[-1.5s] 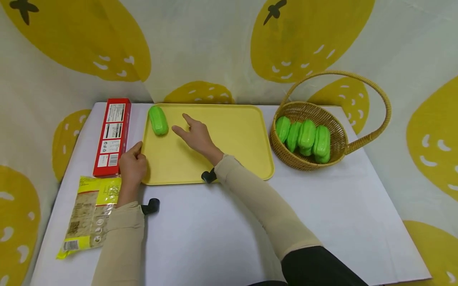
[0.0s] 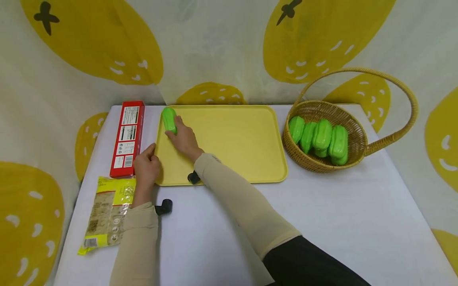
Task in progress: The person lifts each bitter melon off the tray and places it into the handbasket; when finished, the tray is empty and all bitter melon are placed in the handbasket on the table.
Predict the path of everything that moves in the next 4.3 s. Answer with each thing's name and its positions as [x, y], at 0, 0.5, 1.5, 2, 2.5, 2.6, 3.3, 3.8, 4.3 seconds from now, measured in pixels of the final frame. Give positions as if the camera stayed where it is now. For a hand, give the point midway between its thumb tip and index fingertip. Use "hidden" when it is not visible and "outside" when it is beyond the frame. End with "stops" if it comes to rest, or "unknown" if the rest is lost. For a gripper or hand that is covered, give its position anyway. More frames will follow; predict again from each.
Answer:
green bitter melon: [169, 120] [172, 118] [183, 118] [208, 119] [244, 118] [253, 118] [297, 124] [308, 125] [305, 124]
right hand: [175, 122] [177, 121] [189, 122] [216, 125] [252, 125] [261, 125] [305, 132] [315, 130] [312, 127]

